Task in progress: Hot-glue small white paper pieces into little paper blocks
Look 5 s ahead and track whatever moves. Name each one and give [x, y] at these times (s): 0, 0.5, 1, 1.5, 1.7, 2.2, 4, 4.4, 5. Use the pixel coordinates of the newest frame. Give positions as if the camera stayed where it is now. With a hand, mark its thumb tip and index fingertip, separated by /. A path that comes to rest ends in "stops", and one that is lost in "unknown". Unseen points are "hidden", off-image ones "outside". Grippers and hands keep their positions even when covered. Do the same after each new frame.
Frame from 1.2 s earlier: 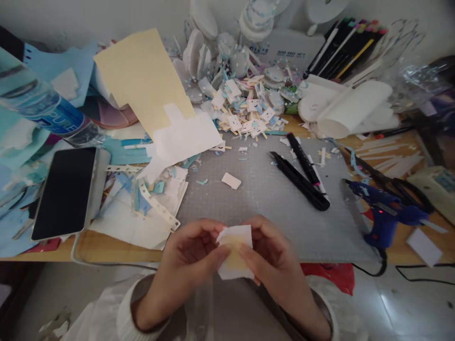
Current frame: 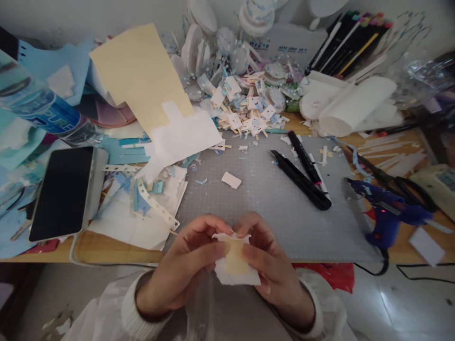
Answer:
white paper piece with yellow center: [236, 259] [238, 262] [229, 246] [232, 243] [229, 240] [212, 233] [224, 209] [223, 221] [228, 217]
blue hot glue gun: [386, 207] [386, 207] [386, 207] [386, 207] [386, 207] [386, 207] hidden hidden [373, 235]
left hand: [229, 243]/[228, 233] [208, 244]/[214, 230] [227, 238]/[225, 242] [227, 241]/[227, 242] [223, 233]/[223, 234] [220, 230]/[220, 225] [218, 232]/[228, 220] [217, 242]/[232, 229] [196, 225]/[218, 232]
right hand: [242, 246]/[241, 238] [243, 255]/[251, 246] [234, 248]/[241, 232] [240, 234]/[242, 242] [237, 231]/[241, 237] [231, 243]/[233, 247] unknown

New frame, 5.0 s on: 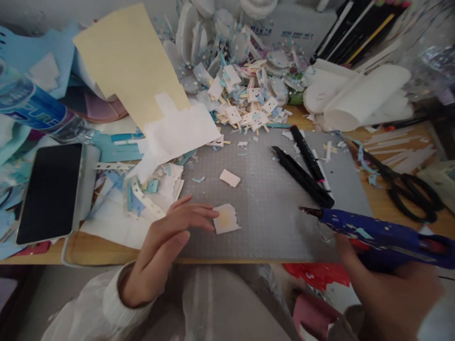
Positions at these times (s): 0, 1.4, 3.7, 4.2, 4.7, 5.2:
white paper piece with yellow center: [225, 219] [226, 217] [227, 219] [229, 214] [232, 235] [224, 232]
blue hot glue gun: [380, 239] [284, 232] [402, 213] stops
left hand: [191, 229]/[215, 234] [214, 258]/[230, 232] [216, 207]/[219, 211] [217, 213]/[220, 217] [207, 233]/[208, 232] [233, 240]/[232, 234]
right hand: [340, 235]/[356, 260] [279, 234]/[287, 230] unknown

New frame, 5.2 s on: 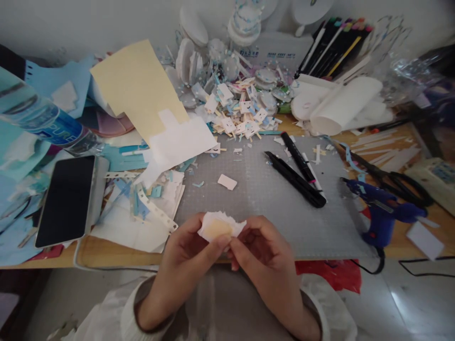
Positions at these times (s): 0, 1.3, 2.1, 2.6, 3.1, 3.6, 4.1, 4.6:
white paper piece with yellow center: [221, 227] [218, 231] [219, 229] [222, 237] [225, 242] [220, 235] [218, 239] [230, 241]
left hand: [229, 234]/[229, 230] [229, 243]/[222, 230] [225, 242]/[229, 234] [227, 248]/[229, 247] [232, 255]/[236, 257] [239, 246]/[224, 250] [233, 242]/[221, 253] [230, 249]/[227, 251]
right hand: [231, 239]/[237, 236] [236, 247]/[238, 253] [236, 256]/[226, 252] [238, 264]/[226, 264] [253, 276]/[232, 264] [247, 279]/[225, 266] [245, 269]/[240, 263] [238, 246]/[238, 251]

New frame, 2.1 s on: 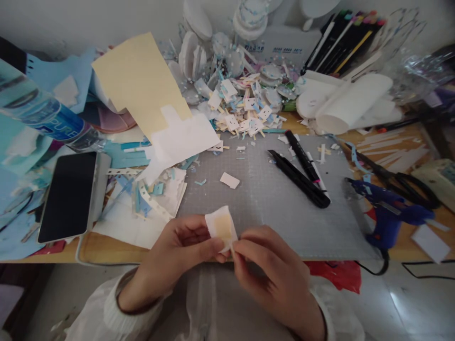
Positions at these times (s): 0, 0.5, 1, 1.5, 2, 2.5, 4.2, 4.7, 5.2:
white paper piece with yellow center: [222, 228] [225, 236] [227, 241] [223, 234] [220, 238] [233, 240] [224, 214] stops
blue hot glue gun: [386, 207] [386, 207] [386, 207] [386, 207] [386, 207] [386, 207] hidden [278, 223] [274, 223]
left hand: [228, 242]/[232, 233] [230, 248]/[232, 246] [235, 255]/[239, 256] [243, 245]/[227, 249] [236, 241]/[223, 252] [233, 248]/[229, 250] [212, 228]/[219, 211] stops
right hand: [239, 255]/[230, 251] [241, 263]/[229, 263] [256, 276]/[235, 264] [250, 279]/[228, 266] [249, 268]/[244, 263] [241, 245]/[240, 250] unknown

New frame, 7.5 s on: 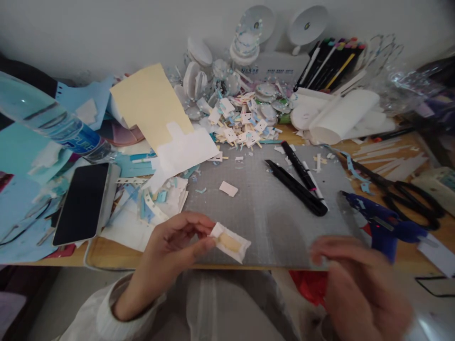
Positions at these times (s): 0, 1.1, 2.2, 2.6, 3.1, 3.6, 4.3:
white paper piece with yellow center: [230, 243] [221, 261] [227, 255] [222, 260] [218, 259] [217, 249] [210, 237]
left hand: [216, 238]/[213, 229] [219, 244]/[221, 243] [219, 238]/[218, 225] [217, 240]/[214, 232] [221, 241]/[219, 244] [214, 231]/[213, 234] [212, 234]/[210, 218]
right hand: [319, 259]/[309, 258] [227, 240]/[225, 253] [235, 237]/[238, 267] [224, 256]/[240, 274] [223, 259]/[236, 271] [231, 253]/[233, 262] [262, 232]/[255, 241]

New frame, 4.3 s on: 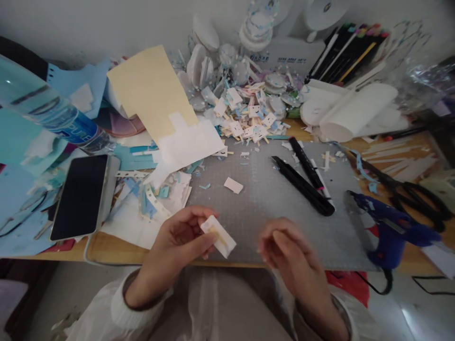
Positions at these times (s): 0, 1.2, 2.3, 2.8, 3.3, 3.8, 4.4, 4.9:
white paper piece with yellow center: [218, 237] [228, 254] [228, 274] [229, 234] [229, 240] [226, 225] [224, 219] [224, 219]
left hand: [220, 233]/[218, 217] [231, 240]/[229, 240] [225, 247]/[226, 243] [231, 259]/[231, 225] [224, 248]/[238, 233] [216, 231]/[227, 213] [224, 245]/[232, 231] [238, 271]/[240, 271]
right hand: [272, 232]/[264, 241] [235, 243]/[236, 246] [243, 266]/[244, 264] [244, 242]/[240, 237] [239, 231]/[238, 231] [307, 229]/[309, 250] [299, 250]/[292, 254] [241, 261]/[251, 254]

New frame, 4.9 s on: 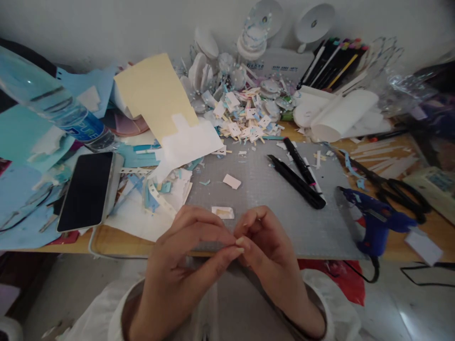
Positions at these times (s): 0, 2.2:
blue hot glue gun: [376, 215] [345, 223]
left hand: [236, 248]/[237, 246] [206, 210]/[216, 197]
right hand: [238, 235]/[248, 233] [298, 223]/[310, 233]

